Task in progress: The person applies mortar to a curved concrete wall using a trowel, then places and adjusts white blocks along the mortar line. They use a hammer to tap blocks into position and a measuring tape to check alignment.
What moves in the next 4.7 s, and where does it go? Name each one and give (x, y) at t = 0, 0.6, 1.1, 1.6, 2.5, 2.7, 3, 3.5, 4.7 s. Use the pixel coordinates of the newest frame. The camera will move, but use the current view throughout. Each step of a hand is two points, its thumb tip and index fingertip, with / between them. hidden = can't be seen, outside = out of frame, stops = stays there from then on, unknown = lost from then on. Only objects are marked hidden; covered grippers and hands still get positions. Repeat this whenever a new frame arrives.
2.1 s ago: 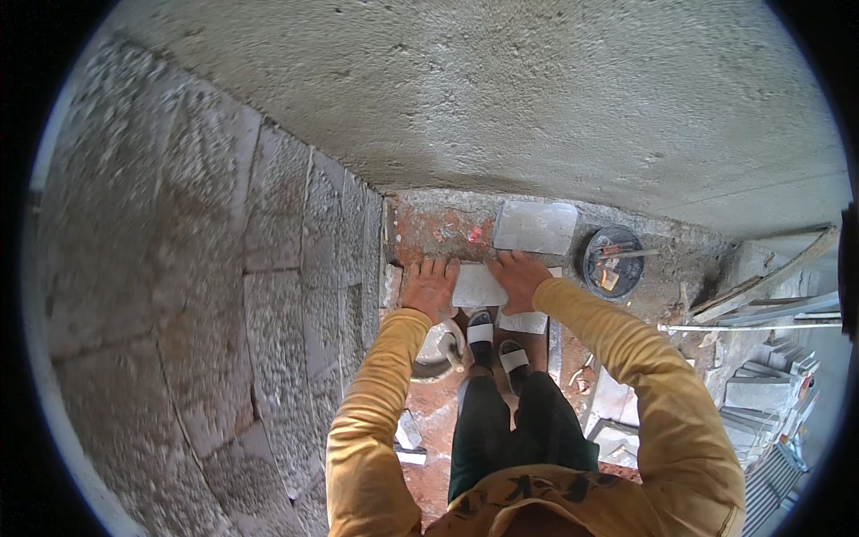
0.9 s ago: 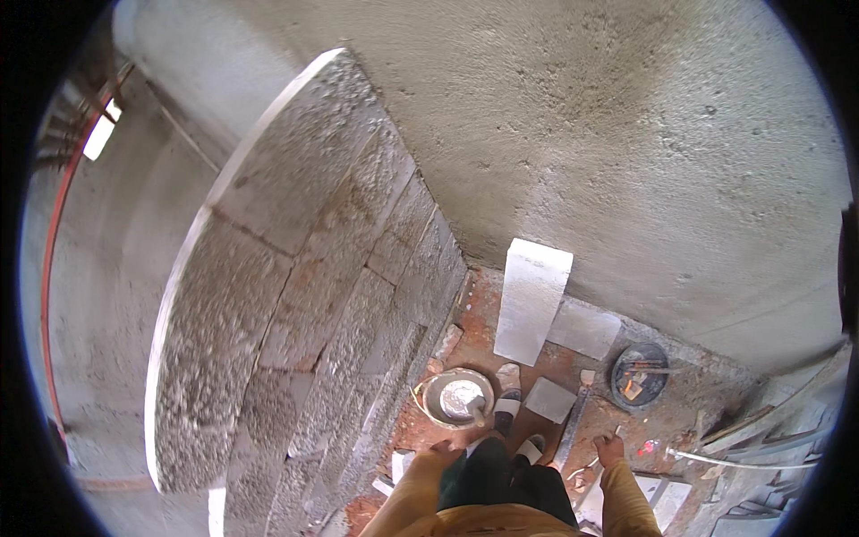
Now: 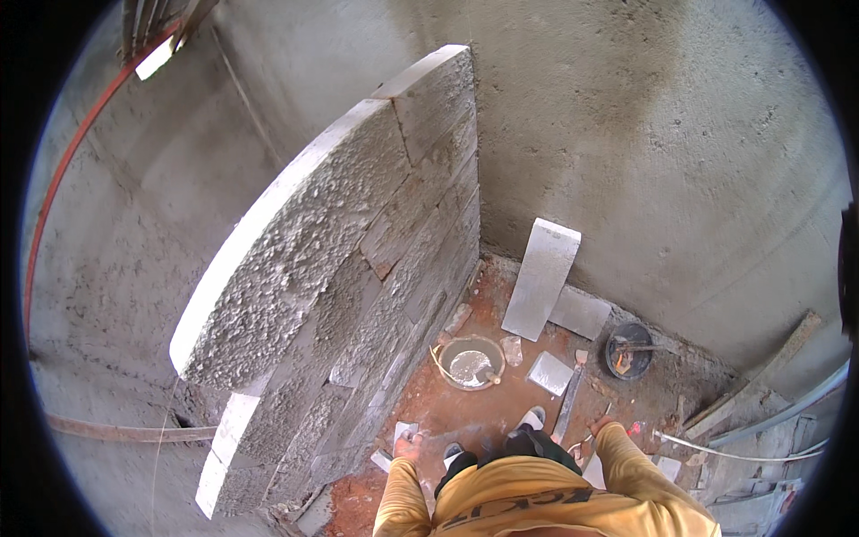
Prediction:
left hand: (422, 437)/(409, 435) (374, 479)/(370, 479) (380, 495)/(380, 501) (398, 522)/(394, 523) (420, 473)/(414, 474) (421, 458)/(414, 458) (431, 432)/(423, 435) (409, 409)/(398, 410) (668, 388)/(659, 381)
right hand: (585, 430)/(594, 424) (548, 441)/(556, 441) (552, 428)/(557, 428) (552, 444)/(564, 440) outside outside (561, 528)/(561, 530) (581, 501)/(581, 509) (622, 532)/(614, 536)

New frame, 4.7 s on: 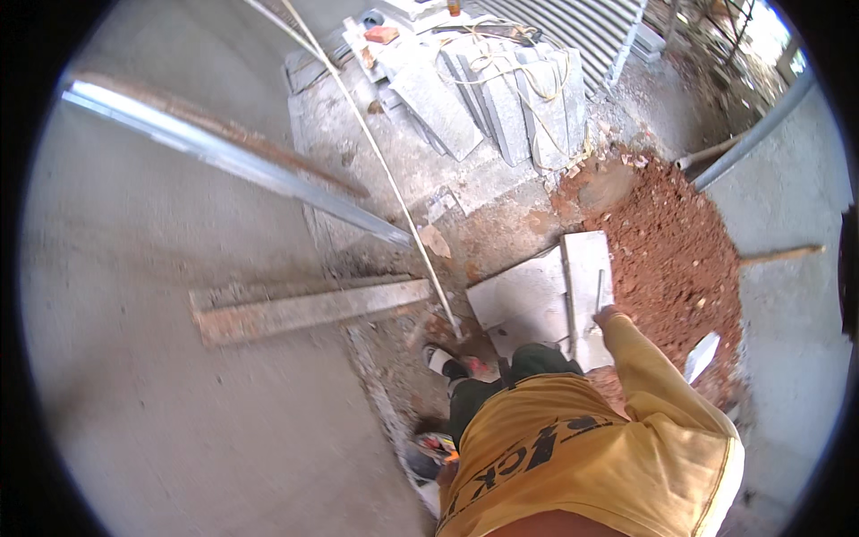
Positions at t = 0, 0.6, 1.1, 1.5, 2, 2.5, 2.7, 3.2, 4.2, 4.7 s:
rough white concrete block: (432, 101) (432, 101) (432, 101) (432, 101) (432, 101) (431, 108) (428, 109) (434, 109) (458, 143) (502, 228)
left hand: (453, 460)/(455, 466) (366, 315)/(367, 318) (385, 223)/(388, 228) (384, 129)/(381, 136) (405, 90)/(398, 95) (411, 100)/(405, 106) (409, 99)/(403, 104) (405, 107)/(406, 125) (429, 135)/(432, 151) (503, 195)/(491, 207)
right hand: (591, 322)/(596, 317) (548, 314)/(554, 316) (504, 128)/(506, 136) (520, 137)/(522, 145) (474, 106)/(479, 117) (449, 99)/(455, 110) (432, 84)/(447, 88) (422, 80)/(439, 85) (472, 122)/(478, 140) (493, 243)/(482, 255)

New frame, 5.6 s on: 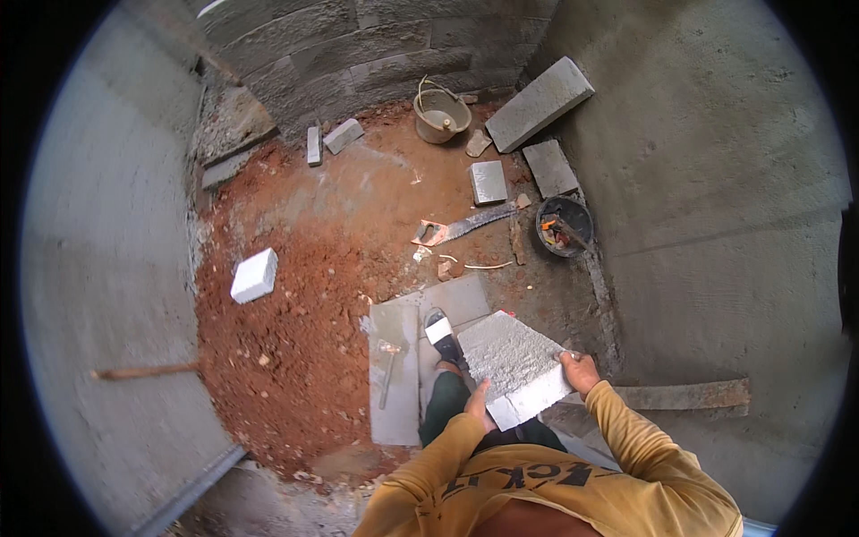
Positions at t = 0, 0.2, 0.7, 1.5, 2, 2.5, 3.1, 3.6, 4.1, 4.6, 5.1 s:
rough white concrete block: (514, 367) (498, 356) (488, 231) (505, 123) (514, 110) (527, 106) (524, 113) stops
left hand: (489, 379)/(505, 382) (472, 364)/(487, 370) (457, 235)/(483, 243) (496, 136)/(513, 142) (525, 110)/(540, 126) (374, 141)/(370, 151) (376, 114)/(366, 127) (272, 187)/(268, 191) (308, 134)/(308, 142) (303, 153)/(299, 161) (286, 104)/(285, 113)
right hand: (560, 355)/(564, 362) (548, 339)/(558, 351) (540, 190)/(543, 205) (513, 79)/(524, 85) (526, 72)/(534, 74) (536, 81)/(545, 85) (520, 182)/(529, 196) (429, 155)/(436, 163) (463, 164)/(471, 180) (471, 178)/(477, 195) (427, 166)/(435, 181)

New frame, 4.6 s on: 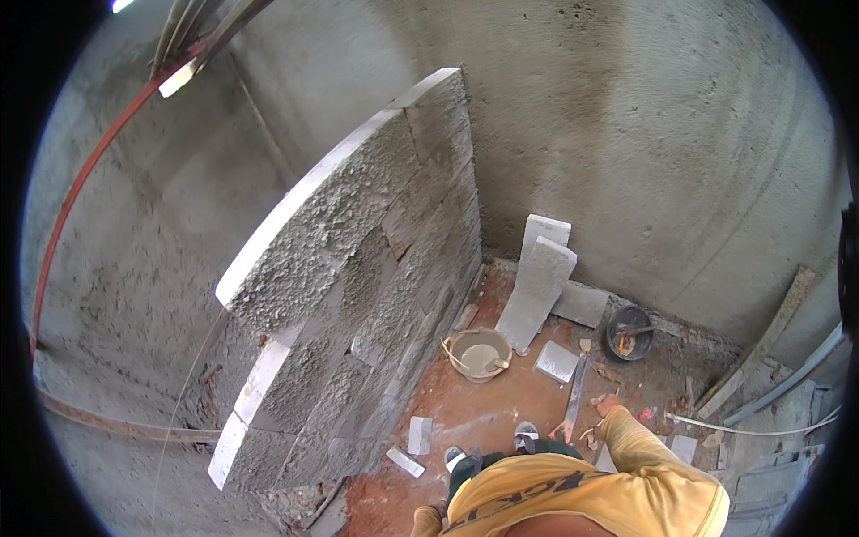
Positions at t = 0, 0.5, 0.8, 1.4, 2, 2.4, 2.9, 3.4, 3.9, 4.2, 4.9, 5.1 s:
left hand: (440, 493)/(441, 498) (381, 475)/(382, 478) (377, 482)/(378, 483) (362, 501)/(362, 507) (431, 438)/(428, 441) (463, 415)/(458, 416) (620, 320)/(616, 322) (684, 386)/(681, 385) (713, 397)/(714, 399) (743, 425)/(738, 422) (755, 429)/(753, 426) (745, 420)/(743, 416)
right hand: (592, 402)/(601, 403) (560, 426)/(571, 427) (561, 434)/(566, 436) (569, 470)/(578, 477) outside (605, 527)/(598, 532) (603, 523)/(592, 529) (702, 531)/(693, 534) (601, 535)/outside (638, 527)/(632, 530) (718, 536)/outside outside

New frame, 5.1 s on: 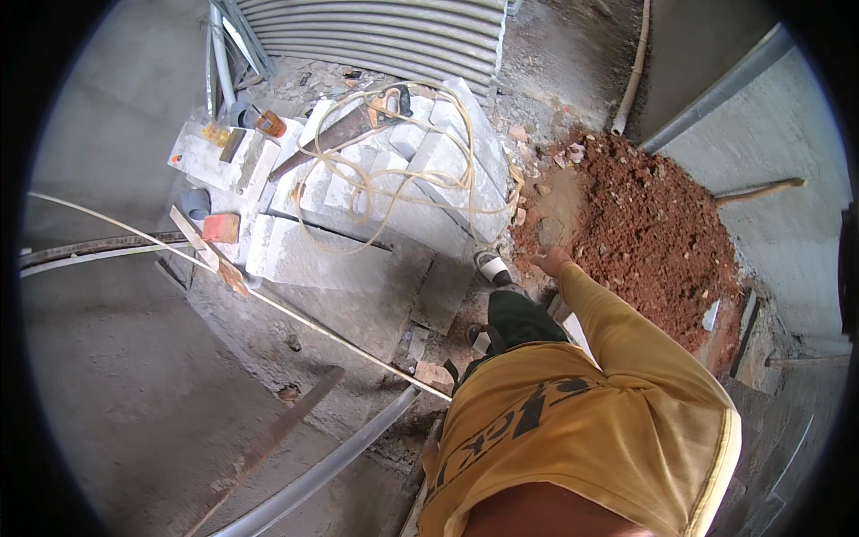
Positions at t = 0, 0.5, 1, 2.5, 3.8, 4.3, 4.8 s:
coiled translucent yellowish hose: (389, 168) (383, 188) (391, 178) (419, 158) (235, 142) (194, 209) (202, 179)
left hand: (440, 434)/(440, 437) (436, 442)/(439, 444) (473, 401)/(469, 405) (346, 190)/(346, 194) (124, 117)/(141, 116) unknown
right hand: (529, 260)/(541, 252) (472, 171)/(495, 159) (482, 137)/(482, 140) (502, 115)/(510, 110) (485, 217)/(498, 240) (393, 220)/(415, 249) (514, 232)/(514, 238)

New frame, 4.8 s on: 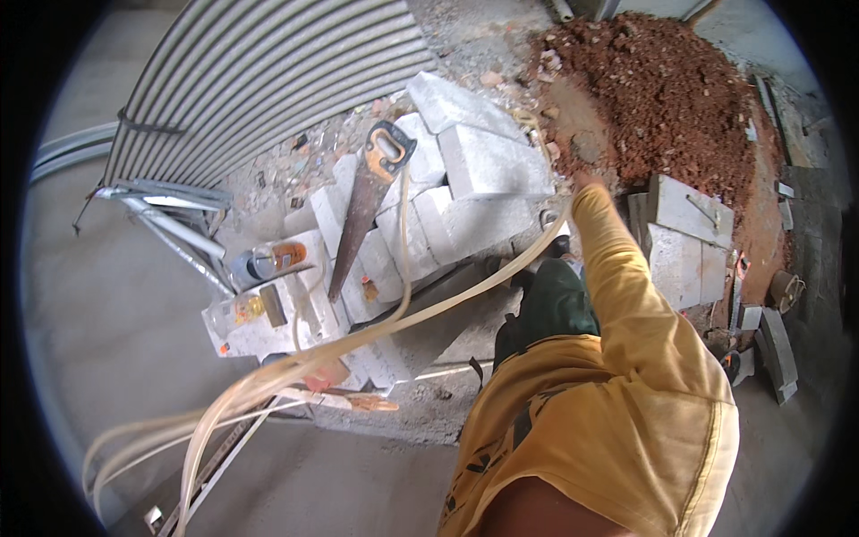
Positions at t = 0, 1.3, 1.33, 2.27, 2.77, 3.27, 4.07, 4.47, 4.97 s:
coiled translucent yellowish hose: (289, 369) (367, 191) (360, 197) outside hidden hidden hidden hidden outside
rusty hand saw with orange and black handle: (368, 199) (368, 199) (368, 199) (368, 199) (368, 199) (368, 199) (386, 203) (397, 218) (398, 213)
right hand: (575, 174)/(577, 179) (466, 112)/(468, 101) (467, 97)/(469, 90) unknown

